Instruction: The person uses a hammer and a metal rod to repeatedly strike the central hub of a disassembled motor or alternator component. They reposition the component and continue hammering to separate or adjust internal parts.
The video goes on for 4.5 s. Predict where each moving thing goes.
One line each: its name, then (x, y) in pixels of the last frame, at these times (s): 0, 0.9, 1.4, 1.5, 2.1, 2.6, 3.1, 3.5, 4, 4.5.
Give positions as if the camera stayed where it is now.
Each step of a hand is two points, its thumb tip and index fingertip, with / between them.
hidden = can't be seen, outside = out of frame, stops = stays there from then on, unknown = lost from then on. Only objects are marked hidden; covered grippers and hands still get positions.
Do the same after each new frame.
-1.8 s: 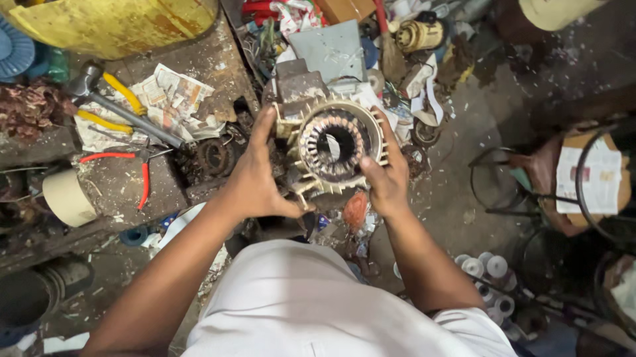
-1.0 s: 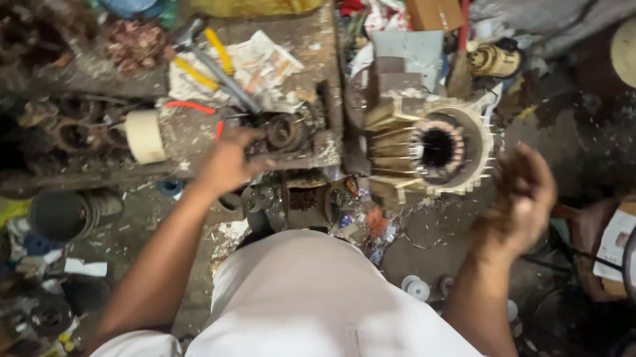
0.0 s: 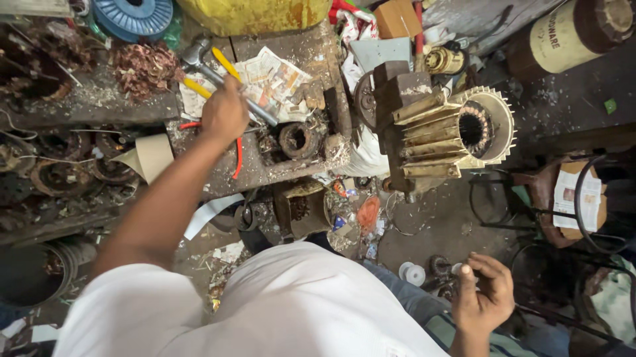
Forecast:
metal hammer: (223, 84) (260, 70) (469, 262) (504, 279) (609, 247) (575, 199) (606, 152) outside outside outside
thin metal rod: hidden (394, 238) (414, 243) (419, 245) (524, 205) (520, 95) (501, 88) (508, 92) (511, 102) (513, 99)
left hand: (245, 99)/(234, 88) (284, 101)/(278, 93) (360, 228)/(371, 182) (354, 217)/(378, 197) (527, 215)/(525, 191) (532, 106)/(539, 94) (504, 88)/(531, 63) (509, 91)/(535, 76) (515, 103)/(527, 95) (508, 99)/(526, 98)
right hand: (464, 263)/(471, 262) (401, 245)/(399, 237) (462, 240)/(458, 235) (469, 234)/(471, 225) (579, 227)/(556, 217) (542, 169)/(540, 171) (575, 167)/(571, 172) outside outside outside

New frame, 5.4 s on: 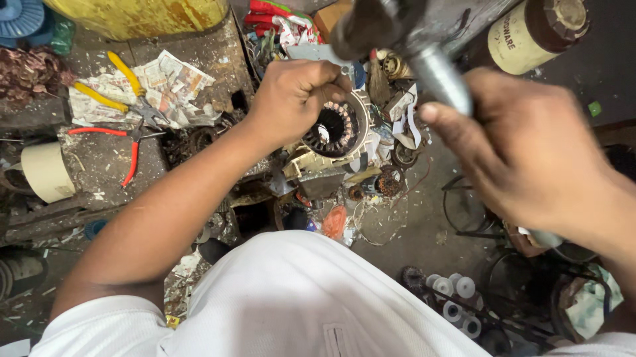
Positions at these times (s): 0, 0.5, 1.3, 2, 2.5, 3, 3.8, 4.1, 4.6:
metal hammer: (445, 91) (497, 66) (449, 93) (570, 71) (534, 83) (486, 64) (447, 102) (439, 106) (427, 112)
thin metal rod: (338, 83) (336, 82) (332, 87) (328, 65) (338, 70) (337, 78) (344, 83) stops
left hand: (328, 81)/(343, 83) (322, 84)/(344, 85) (334, 87)/(345, 91) (328, 66)/(342, 61) (333, 74)/(350, 70) (328, 83)/(348, 82) (336, 88)/(353, 87) (337, 91)/(348, 89) (342, 98)/(343, 94)
right hand: (427, 112)/(452, 123) (478, 98)/(487, 118) (452, 120)/(467, 138) (541, 70)/(530, 113) (509, 99)/(515, 142) (465, 81)/(481, 113) (429, 122)/(457, 145) (466, 108)/(475, 122) (402, 119)/(431, 132)

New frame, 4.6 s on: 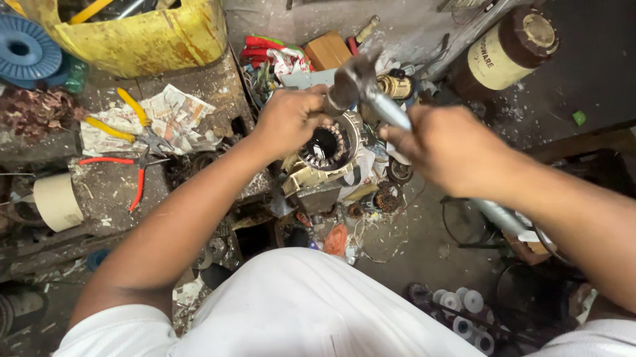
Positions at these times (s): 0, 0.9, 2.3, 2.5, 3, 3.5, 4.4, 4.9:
metal hammer: (402, 123) (398, 115) (456, 127) (465, 122) (442, 110) (525, 92) (436, 116) (476, 87)
thin metal rod: (330, 101) (327, 94) (337, 90) (338, 90) (342, 111) (340, 97) (340, 114) (331, 115)
left hand: (329, 118)/(329, 114) (334, 96)/(334, 88) (330, 98)/(345, 92) (330, 98)/(344, 93) (332, 107)/(348, 108) (332, 101)/(347, 97) (333, 113)/(345, 111) (335, 128)/(338, 114)
right hand: (380, 131)/(409, 141) (371, 133)/(380, 120) (430, 155)/(437, 161) (439, 149)/(453, 154) (430, 124)/(450, 146) (508, 99)/(503, 121) (434, 135)/(449, 141) (443, 100)/(459, 123)

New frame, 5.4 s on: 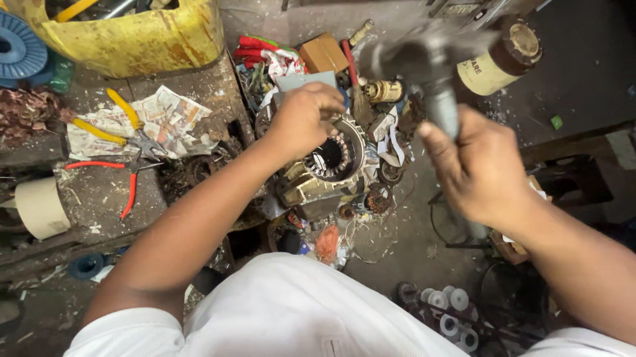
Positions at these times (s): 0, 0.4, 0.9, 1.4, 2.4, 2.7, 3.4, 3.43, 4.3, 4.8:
metal hammer: (445, 114) (468, 126) (478, 134) (446, 136) (467, 107) (408, 160) (440, 162) (441, 163) (573, 127) (623, 133)
thin metal rod: (332, 117) (349, 96) (352, 101) (354, 113) (343, 113) (341, 122) (354, 104) (355, 105) (369, 108) (368, 113)
left hand: (337, 132)/(342, 116) (353, 100)/(363, 91) (353, 106)/(365, 98) (344, 111)/(362, 109) (344, 130)/(342, 115) (340, 132)/(342, 120) (367, 88)/(373, 84) (367, 89)/(373, 84) (363, 111)/(375, 109) (356, 114)/(371, 115)
right hand: (431, 130)/(444, 145) (455, 141)/(462, 167) (461, 152)/(471, 177) (431, 151)/(454, 166) (443, 121)/(456, 143) (394, 171)/(420, 182) (424, 174)/(414, 166) (426, 175)/(415, 167) (537, 145)/(522, 159) (583, 119)/(541, 127)

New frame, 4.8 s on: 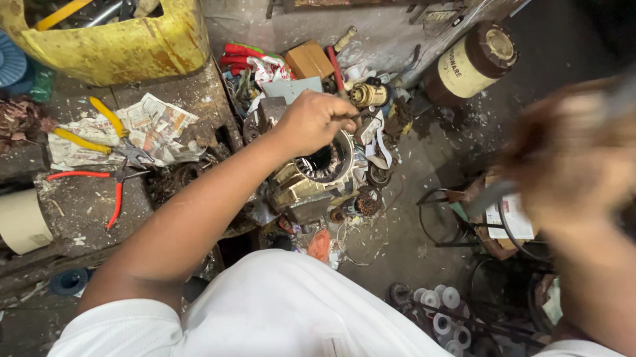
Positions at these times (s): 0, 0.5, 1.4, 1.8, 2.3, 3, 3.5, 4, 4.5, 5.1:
metal hammer: (586, 129) (438, 124) (412, 148) (389, 145) (450, 140) (552, 98) (561, 171) (550, 101) (389, 146) (379, 148)
thin metal rod: (353, 117) (346, 118) (352, 102) (353, 100) (361, 109) (364, 114) (352, 124) (348, 126) (347, 123) (352, 95)
left hand: (342, 118)/(356, 118) (346, 134)/(347, 123) (362, 106)/(368, 99) (366, 101)/(372, 97) (356, 113)/(365, 113) (343, 119)/(364, 119) (349, 130)/(356, 127) (347, 139)/(354, 126) (344, 139)/(344, 125) (364, 89)/(373, 84)
right hand: (550, 116)/(514, 126) (442, 127)/(449, 125) (387, 169)/(396, 159) (367, 166)/(378, 154) (428, 160)/(431, 154) (528, 121)/(514, 140) (577, 93)/(538, 129) (504, 111)/(485, 136) (358, 155)/(372, 140) (348, 156)/(360, 147)

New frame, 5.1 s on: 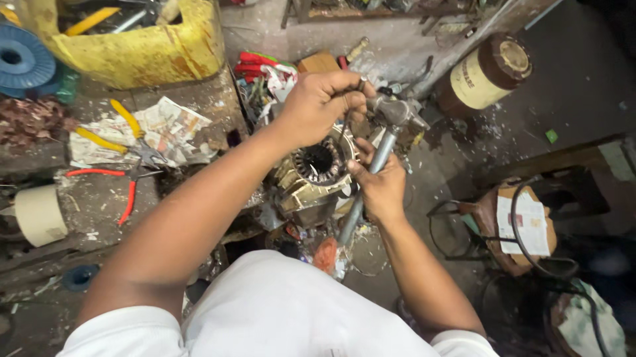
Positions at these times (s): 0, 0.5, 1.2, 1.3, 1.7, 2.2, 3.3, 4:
metal hammer: (381, 157) (382, 161) (531, 137) (539, 165) (551, 199) (518, 124) (458, 196) (508, 169)
thin metal rod: (353, 104) (353, 114) (359, 125) (359, 127) (356, 134) (356, 138) (363, 119) (370, 144)
left hand: (365, 98)/(373, 93) (358, 116)/(366, 109) (349, 126)/(362, 129) (354, 129)/(363, 131) (355, 142)/(359, 140) (350, 151)/(359, 138) (369, 117)/(376, 114) (366, 150)/(370, 144)
right hand: (349, 164)/(362, 156) (352, 166)/(363, 155) (503, 147)/(495, 166) (526, 127)/(505, 152) (524, 129)/(515, 153) (485, 123)/(480, 157) (441, 199)/(442, 216) (496, 182)/(481, 179)

